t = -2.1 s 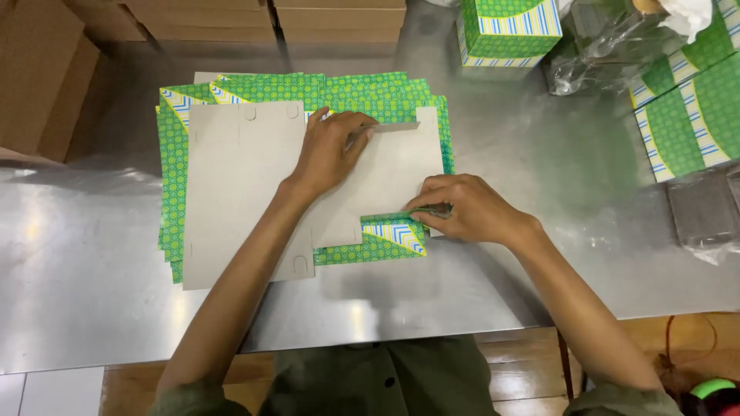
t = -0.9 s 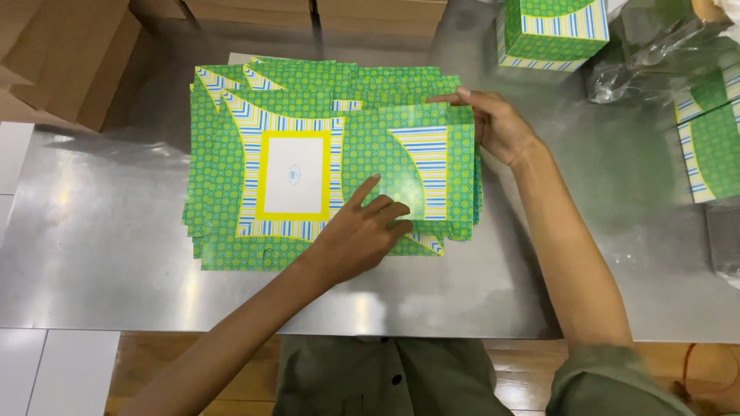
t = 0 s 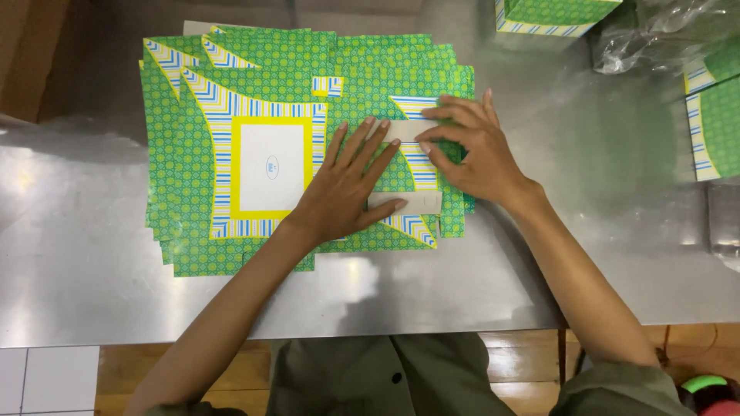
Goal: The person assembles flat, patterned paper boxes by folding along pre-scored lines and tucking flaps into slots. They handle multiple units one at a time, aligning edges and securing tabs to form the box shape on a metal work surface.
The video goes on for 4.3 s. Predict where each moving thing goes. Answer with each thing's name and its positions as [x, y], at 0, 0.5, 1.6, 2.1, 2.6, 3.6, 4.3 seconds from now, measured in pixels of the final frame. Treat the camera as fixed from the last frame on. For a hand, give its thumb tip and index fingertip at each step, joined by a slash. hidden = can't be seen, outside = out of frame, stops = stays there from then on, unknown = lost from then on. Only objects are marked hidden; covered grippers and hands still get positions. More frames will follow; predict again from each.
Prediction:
right hand: [423, 147]/[420, 141] [414, 126]/[434, 65] [407, 126]/[427, 67] [407, 124]/[427, 65] [410, 124]/[432, 63] [423, 113]/[428, 67] [430, 126]/[422, 67]

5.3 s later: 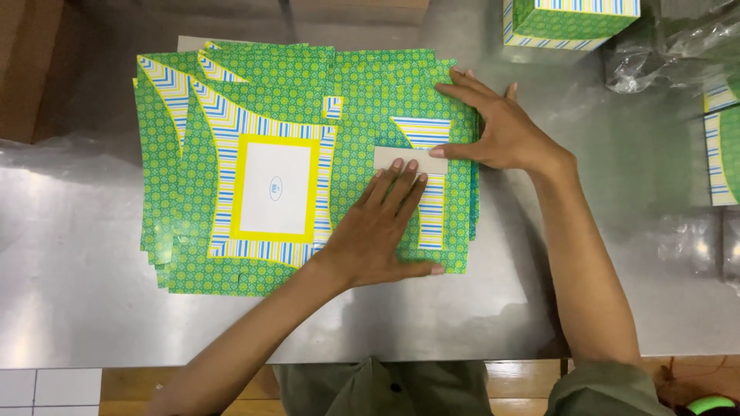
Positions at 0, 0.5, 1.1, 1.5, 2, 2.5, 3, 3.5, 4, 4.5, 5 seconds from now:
green patterned flat paper box blank: [323, 192] [327, 187] [309, 183] [308, 182] [308, 171] [308, 173] [306, 174] [308, 174] [307, 177] [262, 139] [316, 226]
left hand: [443, 271]/[424, 178] [419, 274]/[427, 185] [408, 206]/[399, 154] [402, 191]/[396, 150] [385, 197]/[394, 158] [389, 195]/[394, 156] [391, 191]/[394, 155] [391, 194]/[396, 155] [377, 142]/[388, 126] [352, 101]/[375, 95] [417, 390]/[451, 325]
right hand: [435, 158]/[434, 86] [408, 145]/[440, 86] [444, 170]/[449, 90] [409, 211]/[422, 98] [368, 216]/[397, 103] [373, 216]/[385, 117] [410, 212]/[420, 101] [379, 213]/[398, 118] [413, 220]/[410, 214] [405, 221]/[391, 175] [420, 177]/[415, 172]

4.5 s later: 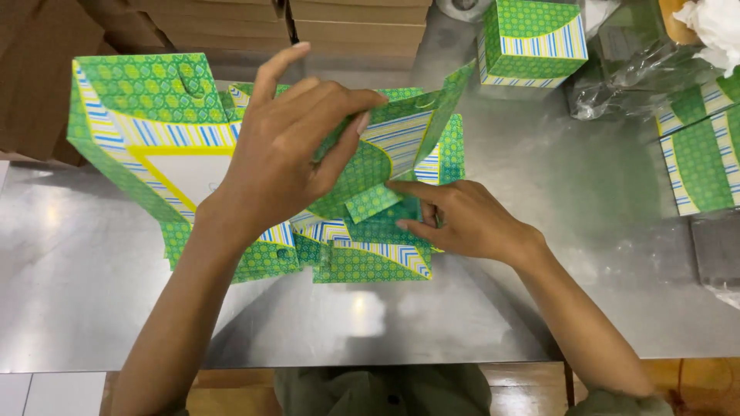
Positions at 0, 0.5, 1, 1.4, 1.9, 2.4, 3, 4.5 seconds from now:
green patterned flat paper box blank: [283, 150] [329, 219] [346, 199] [327, 214] [322, 230] [332, 216] [345, 241] [358, 208]
left hand: [360, 110]/[378, 104] [424, 316]/[448, 273] [428, 305]/[436, 276] [382, 278]/[401, 270] [404, 247]/[410, 238] [420, 261]/[428, 240] [242, 200]/[181, 204] [399, 280]/[405, 198]
right hand: [402, 226]/[388, 187] [413, 185]/[408, 184] [461, 120]/[409, 137] [433, 151]/[424, 134] [417, 184]/[410, 181] [440, 145]/[438, 144] [442, 165]/[427, 153] [412, 190]/[397, 162]

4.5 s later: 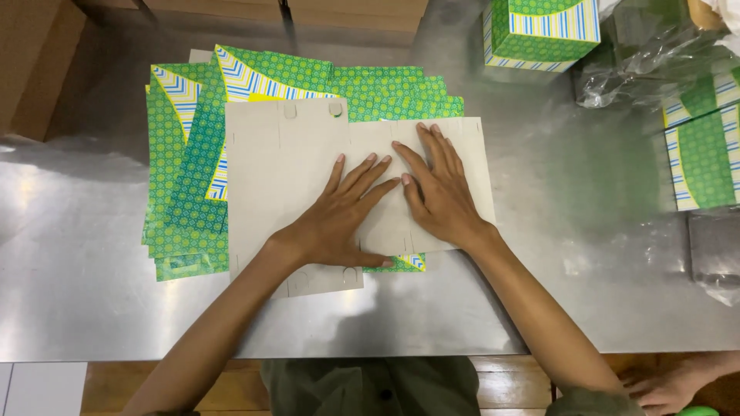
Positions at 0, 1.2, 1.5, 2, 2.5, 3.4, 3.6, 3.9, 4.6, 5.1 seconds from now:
left hand: [392, 269]/[400, 183] [377, 218]/[381, 175] [378, 217]/[381, 174] [375, 218]/[382, 175] [378, 217]/[381, 175] [378, 218]/[383, 175] [378, 219]/[382, 175] [378, 218]/[382, 175] [378, 199]/[381, 167] [382, 176]/[379, 112]
right hand: [408, 176]/[393, 144] [379, 233]/[393, 149] [359, 233]/[392, 149] [405, 224]/[402, 154] [379, 230]/[399, 152] [398, 228]/[401, 152] [380, 232]/[399, 153] [381, 231]/[400, 151] [393, 233]/[402, 155] [395, 233]/[406, 156]

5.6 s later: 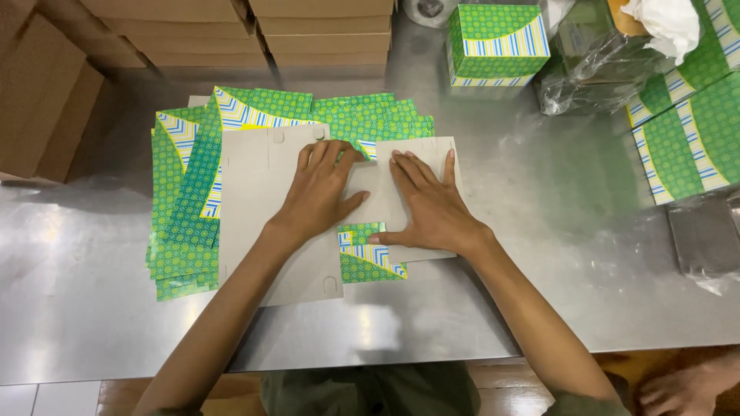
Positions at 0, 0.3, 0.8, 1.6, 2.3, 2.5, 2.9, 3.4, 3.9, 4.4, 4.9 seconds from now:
left hand: [360, 196]/[362, 161] [367, 208]/[363, 179] [365, 206]/[364, 179] [366, 204]/[361, 182] [365, 205]/[360, 185] [367, 205]/[362, 184] [363, 203]/[361, 181] [363, 203]/[360, 182] [362, 204]/[360, 182] [362, 205]/[360, 181] [343, 194]/[338, 162]
right hand: [372, 241]/[391, 166] [383, 199]/[392, 159] [372, 159]/[387, 149] [341, 162]/[383, 147] [356, 164]/[386, 146] [342, 166]/[383, 145] [377, 164]/[391, 147] [359, 162]/[384, 146] [378, 165]/[386, 146] [355, 164]/[382, 145] [405, 170]/[404, 160]

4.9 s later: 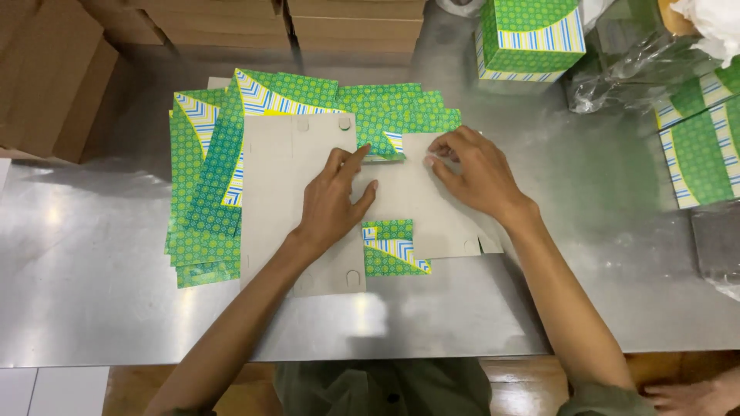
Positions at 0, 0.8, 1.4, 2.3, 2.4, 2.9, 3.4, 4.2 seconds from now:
green patterned flat paper box blank: [363, 198] [317, 130] [371, 195] [366, 194] [366, 193] [364, 190] [362, 191] [354, 189]
left hand: [371, 185]/[367, 152] [392, 111]/[398, 109] [375, 212]/[381, 211] [384, 240]/[377, 230] [394, 247]/[380, 229] [373, 216]/[376, 207] [384, 215]/[378, 156] [376, 212]/[374, 160]
right hand: [434, 164]/[433, 153] [396, 222]/[388, 201] [384, 203]/[380, 198] [378, 311]/[374, 264] [386, 306]/[377, 259] [413, 262]/[399, 236] [422, 237]/[410, 225] [386, 247]/[374, 233]

